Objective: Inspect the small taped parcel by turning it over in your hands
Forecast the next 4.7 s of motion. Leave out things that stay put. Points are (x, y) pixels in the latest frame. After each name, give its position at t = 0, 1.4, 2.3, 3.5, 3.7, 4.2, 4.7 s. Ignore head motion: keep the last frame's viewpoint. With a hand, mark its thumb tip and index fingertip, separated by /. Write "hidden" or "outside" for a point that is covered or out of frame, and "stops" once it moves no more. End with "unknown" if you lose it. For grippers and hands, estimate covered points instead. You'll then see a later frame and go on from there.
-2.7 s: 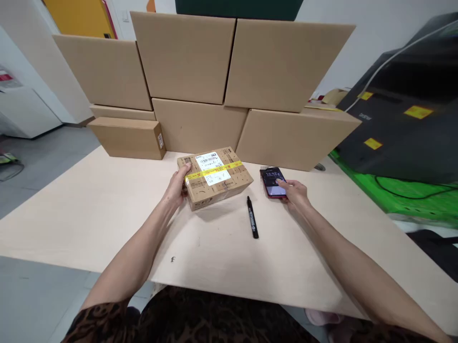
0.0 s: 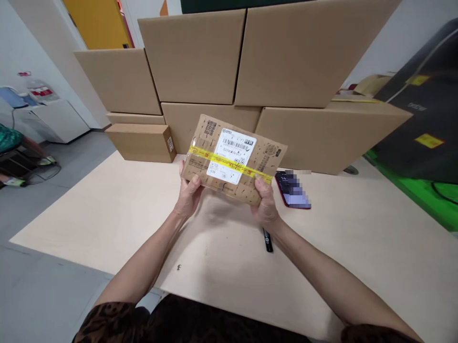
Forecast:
small cardboard parcel with yellow tape: (233, 162) (258, 154) (254, 169) (238, 171) (234, 169) (240, 152) (237, 167)
right hand: (255, 175)/(254, 162) (278, 167)/(285, 140) (283, 155)/(274, 152) (303, 142)/(270, 152) (282, 155)/(270, 154) (282, 160)/(276, 146) (274, 168)/(267, 147)

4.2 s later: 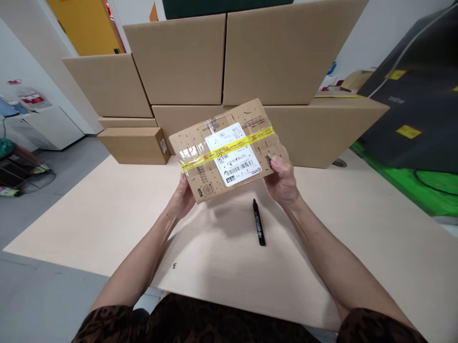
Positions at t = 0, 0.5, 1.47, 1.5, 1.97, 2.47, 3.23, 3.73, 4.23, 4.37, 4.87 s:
small cardboard parcel with yellow tape: (229, 152) (227, 165) (248, 163) (250, 163) (243, 161) (228, 164) (224, 167) (243, 177) (255, 179) (254, 185) (242, 185)
left hand: (182, 171)/(206, 163) (195, 175)/(200, 163) (198, 174)/(212, 164) (201, 179)/(213, 164) unknown
right hand: (268, 157)/(263, 143) (261, 164)/(255, 145) (275, 160)/(275, 146) (277, 160)/(276, 144) (304, 136)/(280, 137) (263, 156)/(259, 140) (272, 151)/(265, 153) (272, 153)/(258, 164) (292, 150)/(286, 154) (289, 150)/(284, 153) (283, 151)/(280, 140)

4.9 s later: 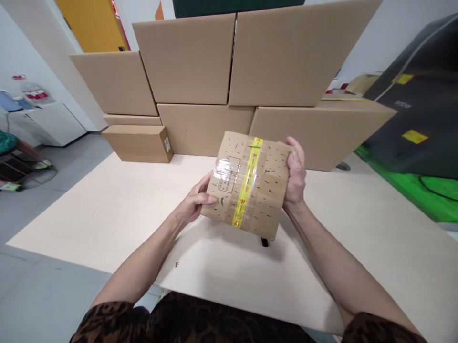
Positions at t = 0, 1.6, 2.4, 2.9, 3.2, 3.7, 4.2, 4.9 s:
small cardboard parcel with yellow tape: (247, 185) (230, 171) (225, 173) (222, 180) (234, 179) (238, 177) (238, 180) (236, 183)
left hand: (215, 201)/(227, 173) (213, 188)/(198, 159) (219, 203)/(218, 178) (211, 204)/(228, 179) (216, 204)/(197, 153) (212, 200)/(190, 151) (219, 208)/(201, 160) (213, 208)/(186, 151)
right hand: (289, 152)/(286, 141) (233, 196)/(235, 166) (242, 178)/(243, 161) (240, 207)/(250, 164) (249, 207)/(279, 158) (252, 205)/(286, 157) (257, 196)/(267, 158) (254, 206)/(281, 162)

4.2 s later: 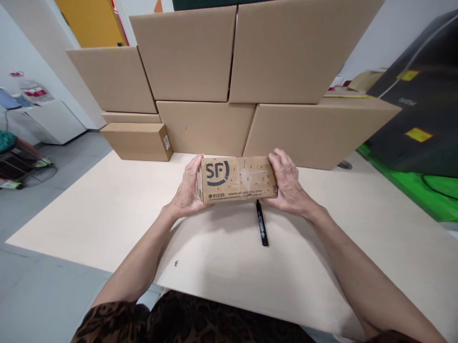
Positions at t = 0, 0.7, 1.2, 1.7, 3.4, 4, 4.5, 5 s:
small cardboard parcel with yellow tape: (238, 179) (236, 182) (244, 176) (254, 170) (237, 173) (229, 173) (235, 176) (231, 180)
left hand: (218, 207)/(201, 158) (212, 207)/(185, 150) unknown
right hand: (257, 194)/(267, 157) (254, 205)/(281, 160) unknown

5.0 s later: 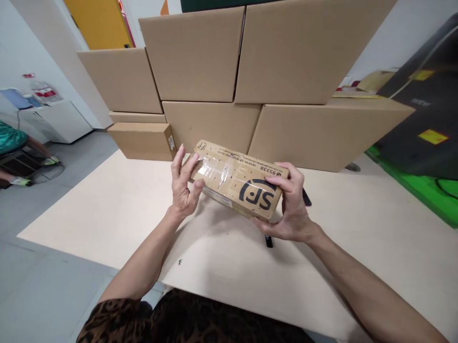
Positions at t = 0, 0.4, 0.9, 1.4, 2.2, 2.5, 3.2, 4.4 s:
small cardboard parcel with yellow tape: (236, 180) (228, 188) (251, 190) (253, 178) (258, 171) (255, 189) (244, 192) (244, 186)
left hand: (202, 185)/(198, 157) (246, 239)/(256, 197) (205, 181)/(199, 150) (211, 185)/(207, 155) (210, 177)/(223, 183) (214, 172)/(231, 177) (221, 188)/(225, 174) (224, 217)/(207, 160)
right hand: (252, 214)/(265, 179) (244, 224)/(256, 191) (282, 187)/(301, 157) (293, 157)/(279, 161) (278, 199)/(306, 144) (278, 177)/(293, 155) (267, 182)/(271, 162) unknown

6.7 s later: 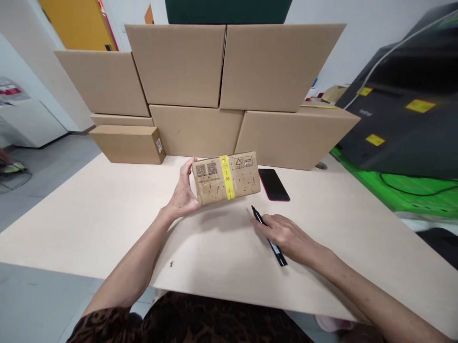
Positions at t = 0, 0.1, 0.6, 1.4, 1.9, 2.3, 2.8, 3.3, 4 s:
small cardboard parcel with yellow tape: (226, 178) (225, 177) (225, 178) (226, 176) (224, 174) (219, 176) (212, 178) (206, 180) (225, 175)
smartphone with pink case: (273, 184) (273, 184) (270, 181) (271, 187) (282, 184) (251, 196) (236, 189) (227, 190) (282, 175)
black marker pen: (269, 235) (265, 233) (257, 230) stops
right hand: (267, 223)/(252, 223) (268, 224)/(252, 224) (262, 191)/(265, 179) (269, 181)/(275, 181) (284, 182)/(288, 175) (259, 191)/(265, 181) (247, 184)/(254, 173) (238, 182)/(243, 173) (285, 168)/(294, 174)

